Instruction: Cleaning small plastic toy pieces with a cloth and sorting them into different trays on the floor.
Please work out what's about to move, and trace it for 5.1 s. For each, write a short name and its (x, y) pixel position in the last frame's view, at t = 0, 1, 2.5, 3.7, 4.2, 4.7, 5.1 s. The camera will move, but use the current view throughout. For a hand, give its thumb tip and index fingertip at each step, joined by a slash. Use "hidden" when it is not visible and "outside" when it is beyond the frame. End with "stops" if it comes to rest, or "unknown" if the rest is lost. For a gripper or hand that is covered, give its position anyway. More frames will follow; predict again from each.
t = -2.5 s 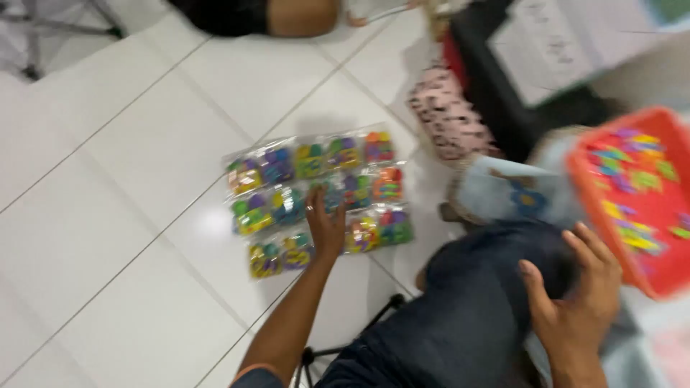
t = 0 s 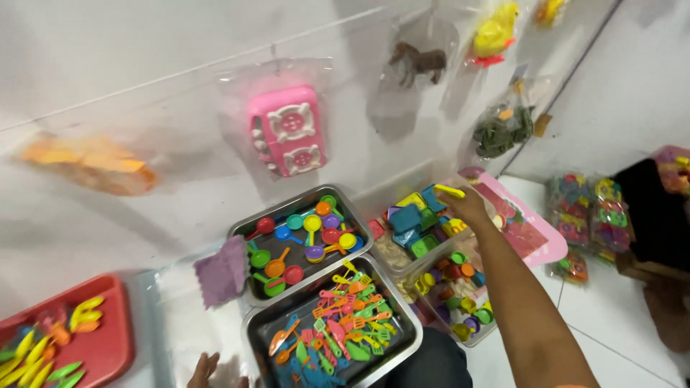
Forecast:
yellow toy stove with blue burners: (450, 192) (180, 352) (165, 374) (224, 332) (223, 333) (228, 323) (137, 384)
purple and grey cloth: (222, 271) (252, 235) (253, 338) (290, 325) (287, 325) (295, 310) (261, 323)
left hand: (244, 379)/(204, 355) (156, 331)/(168, 308) (129, 384)/(167, 320) unknown
right hand: (440, 195)/(447, 196) (249, 273)/(229, 257) outside/(190, 382) (239, 377)/(232, 324) (235, 377)/(233, 321) (242, 369)/(241, 311) outside/(202, 369)

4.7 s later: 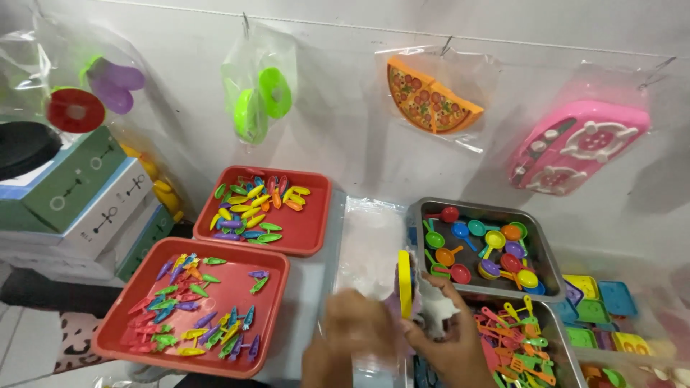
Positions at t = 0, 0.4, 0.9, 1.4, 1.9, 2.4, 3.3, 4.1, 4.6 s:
yellow toy stove with blue burners: (405, 283) (367, 289) (355, 284) (373, 284) (400, 312) (353, 321) (382, 304) (369, 289) (361, 277)
purple and grey cloth: (427, 307) (395, 301) (383, 312) (401, 302) (424, 288) (426, 278) (408, 291) (391, 312) (377, 316)
left hand: (403, 350)/(375, 287) (352, 286)/(369, 240) (330, 278)/(361, 241) (352, 281)/(390, 250) (388, 292)/(413, 266) (354, 305)/(376, 290) (373, 275)/(399, 256) (343, 261)/(379, 245) (327, 261)/(355, 241)
right hand: (404, 331)/(419, 280) (398, 340)/(389, 309) (392, 352)/(373, 331) (399, 336)/(388, 305) (421, 332)/(414, 299) (426, 321)/(424, 309) (417, 328)/(406, 286) (404, 344)/(386, 310) (387, 355)/(362, 330)

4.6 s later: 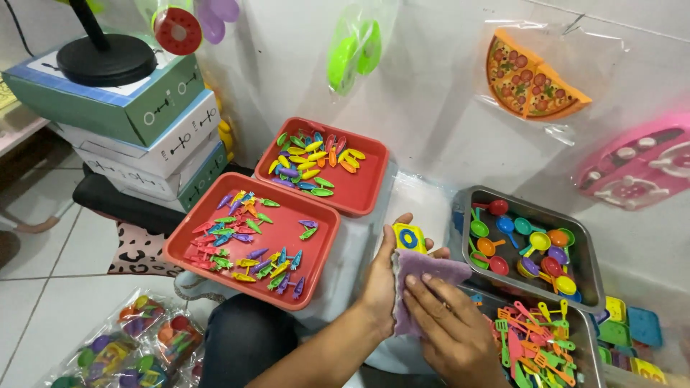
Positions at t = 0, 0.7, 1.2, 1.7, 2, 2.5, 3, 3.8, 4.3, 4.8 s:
yellow toy stove with blue burners: (409, 247) (434, 283) (417, 272) (416, 248) (421, 250) (421, 252) (432, 289) (409, 249) (422, 252) (408, 247)
purple and grey cloth: (420, 286) (457, 272) (442, 259) (425, 286) (430, 282) (431, 287) (451, 276) (423, 292) (424, 302) (423, 292)
left hand: (380, 225)/(407, 213) (459, 298)/(457, 245) (411, 237)/(437, 233) (395, 234)/(434, 223) (401, 245)/(439, 228) (404, 243)/(437, 226) (420, 255)/(442, 243) (389, 234)/(427, 215) (393, 232)/(436, 218) (385, 233)/(426, 212)
right hand: (423, 323)/(405, 294) (452, 295)/(456, 266) (435, 303)/(429, 271) (425, 320)/(419, 278) (432, 322)/(424, 279) (423, 317)/(418, 283) (439, 311)/(441, 268) (423, 326)/(413, 281) (414, 334)/(404, 292) (417, 320)/(410, 284)

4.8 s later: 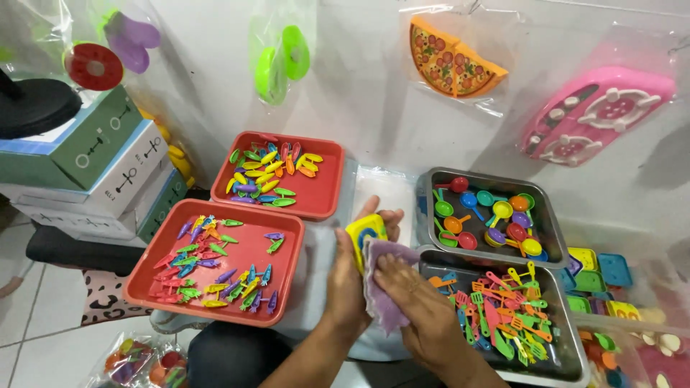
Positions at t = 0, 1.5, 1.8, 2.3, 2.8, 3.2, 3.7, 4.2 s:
yellow toy stove with blue burners: (367, 241) (367, 242) (365, 245) (384, 245) (386, 239) (381, 250) (383, 253) (389, 234)
purple and grey cloth: (388, 282) (384, 295) (380, 300) (389, 293) (395, 282) (401, 267) (397, 262) (414, 262)
left hand: (340, 232)/(380, 203) (337, 228)/(380, 201) (332, 228)/(378, 202) (345, 233)/(394, 206) (356, 233)/(407, 212) (363, 234)/(400, 208) (370, 242)/(404, 219) (365, 237)/(404, 211)
right hand: (388, 310)/(374, 278) (386, 321)/(372, 286) (384, 326)/(366, 291) (390, 329)/(369, 289) (400, 317)/(382, 276) (400, 324)/(391, 247) (398, 291)/(393, 246) (386, 302)/(379, 265)

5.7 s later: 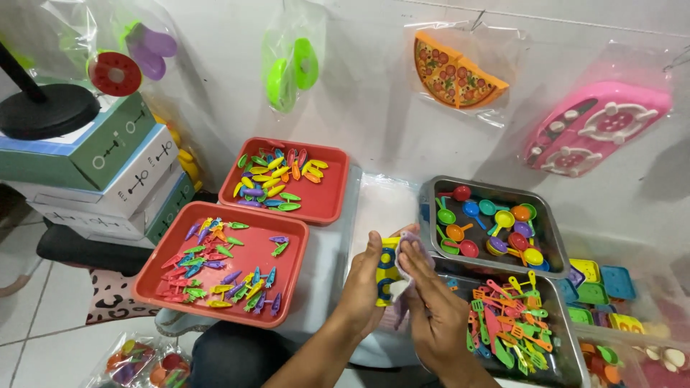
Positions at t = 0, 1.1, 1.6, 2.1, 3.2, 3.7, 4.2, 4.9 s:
yellow toy stove with blue burners: (387, 272) (413, 277) (392, 265) (370, 232) stops
purple and grey cloth: (409, 276) (423, 291) (472, 270) (473, 284) (449, 274) (431, 293) (428, 286) (389, 259)
left hand: (372, 233)/(415, 228) (426, 272)/(421, 244) (415, 259)/(410, 226) (477, 287)/(487, 239) (437, 275)/(438, 264) (440, 274)/(438, 268) (435, 268)/(432, 258) (371, 251)/(375, 232)
right hand: (408, 290)/(400, 257) (420, 275)/(413, 246) (500, 236)/(477, 233) (476, 251)/(455, 240) (466, 253)/(441, 235) (444, 263)/(431, 257) (444, 270)/(438, 262) (491, 278)/(491, 251)

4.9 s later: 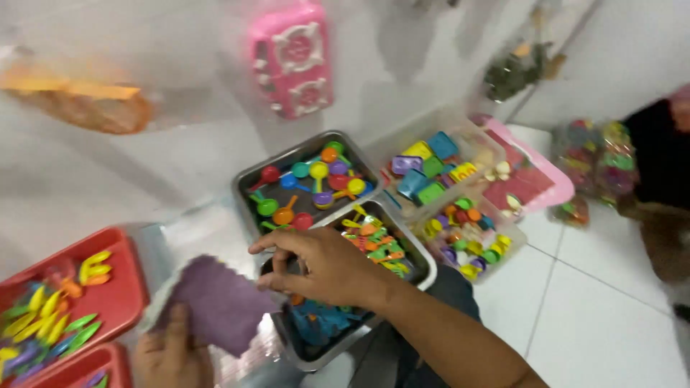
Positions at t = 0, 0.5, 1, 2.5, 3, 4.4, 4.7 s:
purple and grey cloth: (212, 304) (190, 303) (168, 303) (144, 329) (169, 342) (163, 350) (171, 361)
small orange toy cup: hidden hidden hidden (209, 295) (196, 303) (194, 326) (212, 318)
right hand: (269, 281)/(261, 251) (463, 234)/(470, 227) (451, 225)/(458, 215) (216, 323)/(193, 282) (206, 321)/(177, 291) (206, 352)/(178, 316) (214, 346)/(204, 309)

